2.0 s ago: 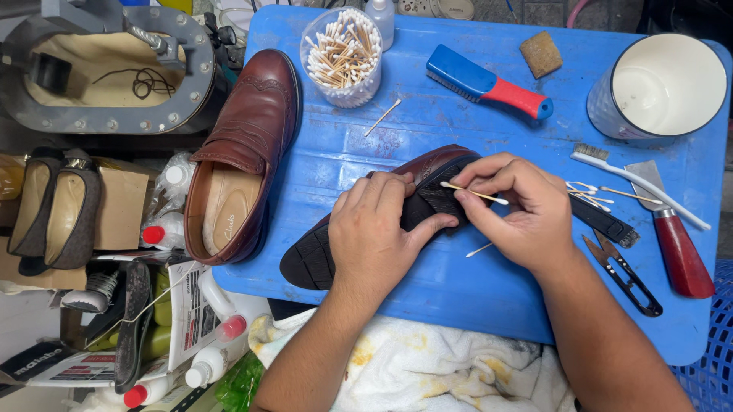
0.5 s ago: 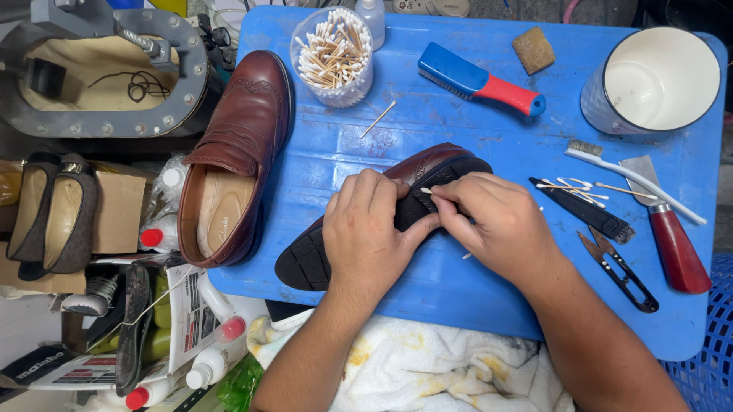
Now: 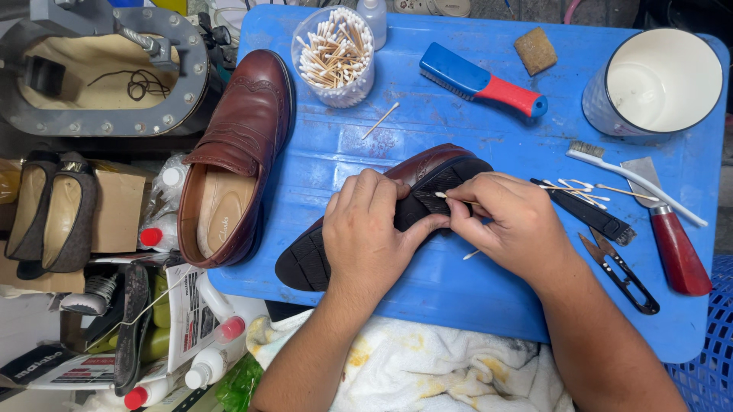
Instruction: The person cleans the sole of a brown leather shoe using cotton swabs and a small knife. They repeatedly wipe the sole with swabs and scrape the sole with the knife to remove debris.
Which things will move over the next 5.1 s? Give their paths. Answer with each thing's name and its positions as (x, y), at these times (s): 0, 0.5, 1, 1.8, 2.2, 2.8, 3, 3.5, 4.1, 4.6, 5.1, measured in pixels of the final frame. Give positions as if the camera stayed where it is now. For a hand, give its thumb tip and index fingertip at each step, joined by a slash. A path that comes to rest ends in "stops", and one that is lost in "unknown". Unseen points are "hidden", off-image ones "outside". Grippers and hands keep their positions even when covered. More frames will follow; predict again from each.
wooden cotton swab: (467, 203) (455, 202) (452, 201) (464, 195) (492, 185) (495, 183) (491, 184) (467, 200) stops
left hand: (446, 223)/(403, 194) (438, 221)/(402, 196) (439, 221)/(403, 195) (446, 221)/(403, 192) (411, 181)/(399, 184) (414, 179)/(409, 177) (387, 163)/(377, 175) (441, 232)/(414, 179) stops
right hand: (449, 207)/(456, 197) (436, 206)/(443, 197) (435, 207)/(440, 198) (451, 196)/(454, 188) (479, 183)/(482, 177) (483, 179)/(485, 173) (479, 183)/(480, 178) (454, 202)/(455, 191) stops

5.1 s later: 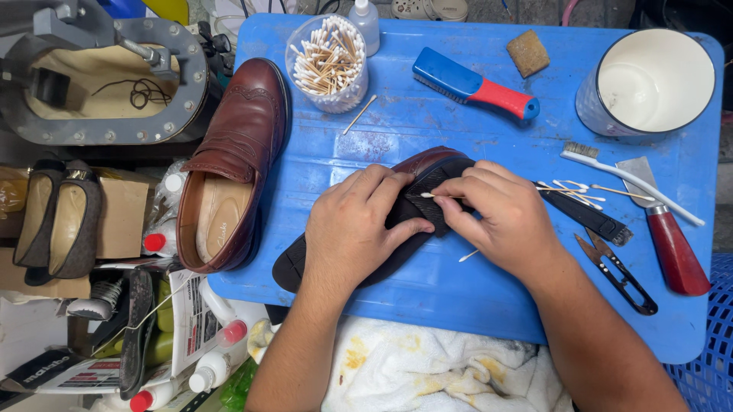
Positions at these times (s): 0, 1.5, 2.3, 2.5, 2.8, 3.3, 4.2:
right hand: (440, 202)/(442, 191) (442, 209)/(448, 199) (448, 207)/(454, 199) (449, 210)/(455, 203) (449, 211)/(457, 205) (450, 212)/(459, 204) (432, 213)/(440, 204)

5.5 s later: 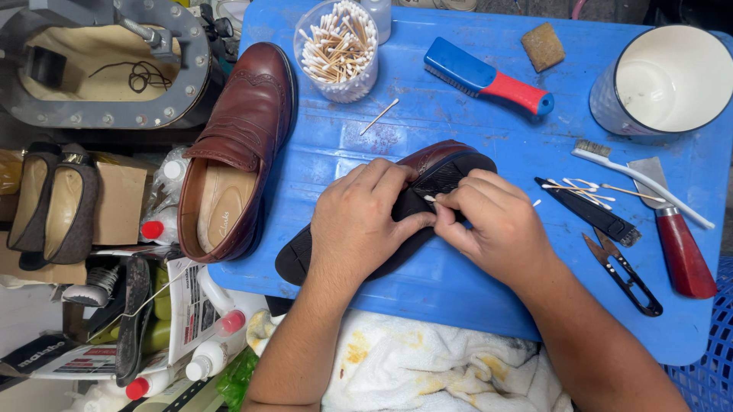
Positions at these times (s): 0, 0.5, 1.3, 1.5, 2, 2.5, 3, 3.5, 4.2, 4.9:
brown leather loafer with black sole: (384, 213) (384, 213) (390, 212) (391, 214) (385, 213) (387, 212) (383, 217) (380, 220) (408, 213) (390, 214)
wooden cotton swab: (457, 204) (496, 187) (507, 172) (506, 172) (506, 171) (508, 187) (605, 128) (557, 125) hidden hidden
black thread snips: (622, 272) (622, 272) (622, 272) (622, 272) (622, 272) (622, 272) (622, 272) (622, 272) (647, 272) (637, 209)
left hand: (432, 221)/(409, 179) (442, 224)/(405, 178) (413, 173)/(408, 168) (413, 184)/(415, 169) (403, 172)/(399, 168) (392, 189)/(387, 210) (372, 194)/(367, 191) (391, 199)/(382, 193) (420, 193)/(424, 179) (439, 240)/(433, 158)
right hand: (436, 209)/(448, 205) (479, 184)/(485, 181) (498, 172)/(499, 167) (500, 171)/(501, 164) (500, 171)/(502, 164) (489, 182)/(500, 174) (584, 124)/(602, 130) (563, 130)/(564, 121) (611, 295)/(638, 272) (586, 212)/(609, 198)

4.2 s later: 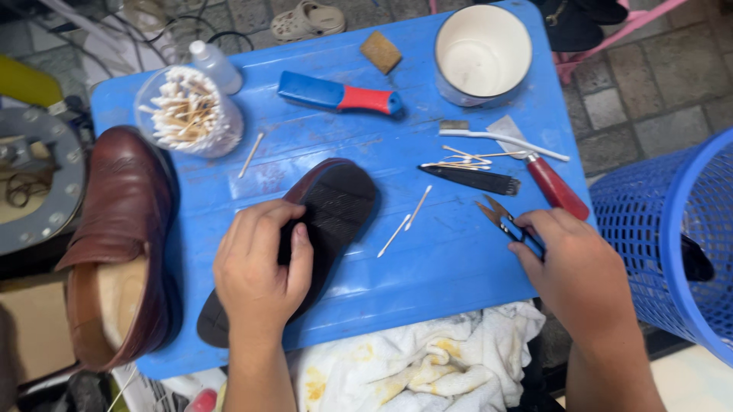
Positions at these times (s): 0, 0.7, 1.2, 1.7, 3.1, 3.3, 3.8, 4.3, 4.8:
brown leather loafer with black sole: (293, 250) (284, 254) (277, 232) (280, 225) (282, 220) stops
black thread snips: (512, 227) (465, 182) (388, 186) (339, 142) (346, 160) (345, 160) (344, 163) (334, 170) (332, 168)
left hand: (300, 226)/(296, 213) (341, 260)/(300, 191) (324, 265)/(305, 185) (330, 259)/(308, 182) (336, 253)/(311, 181) stops
right hand: (512, 250)/(524, 223) (448, 192)/(460, 175) (410, 169)/(405, 166) (357, 117)/(350, 121) (351, 182)/(342, 169) (352, 180)/(340, 169) (353, 182)/(339, 172) (339, 186)/(331, 178) (334, 187)/(330, 182)

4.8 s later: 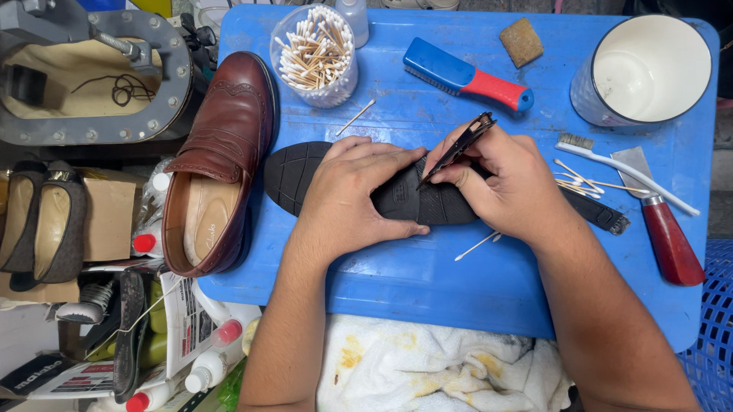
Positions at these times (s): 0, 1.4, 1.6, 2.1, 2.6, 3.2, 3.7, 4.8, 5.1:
black thread snips: (457, 148) (452, 145) (457, 150) (452, 150) (445, 157) (496, 123) (518, 125) (468, 149) (465, 149)
left hand: (422, 234)/(420, 153) (424, 234)/(421, 153) (424, 235)/(422, 153) (425, 235)/(423, 153) (425, 235)/(421, 153) (432, 227)/(415, 158) (423, 183)/(418, 159) (429, 238)/(424, 157) (429, 239)/(423, 157)
right hand: (443, 169)/(442, 162) (443, 172)/(440, 159) (443, 172)/(442, 163) (444, 175)/(443, 163) (440, 178)/(438, 167) (457, 149)/(480, 131) (470, 138)/(501, 129) (446, 176)/(453, 159) (446, 177)/(450, 161)

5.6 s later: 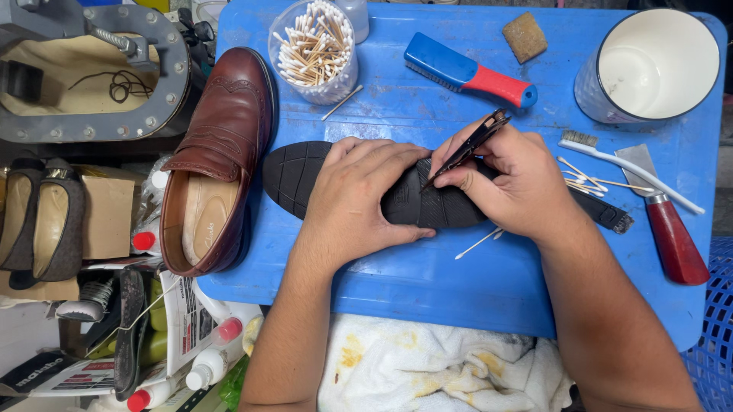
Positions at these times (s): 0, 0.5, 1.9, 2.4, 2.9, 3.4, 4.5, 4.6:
black thread snips: (466, 148) (462, 146) (479, 131) (485, 122) (467, 144) (461, 145) stops
left hand: (429, 237)/(423, 154) (430, 236)/(422, 154) (429, 238)/(423, 150) (431, 249)/(426, 215) (430, 239)/(416, 155) stops
right hand: (444, 174)/(448, 161) (444, 173)/(445, 162) (450, 169)/(462, 144) (454, 159)/(472, 124) (445, 173)/(448, 156) (445, 172)/(446, 162) stops

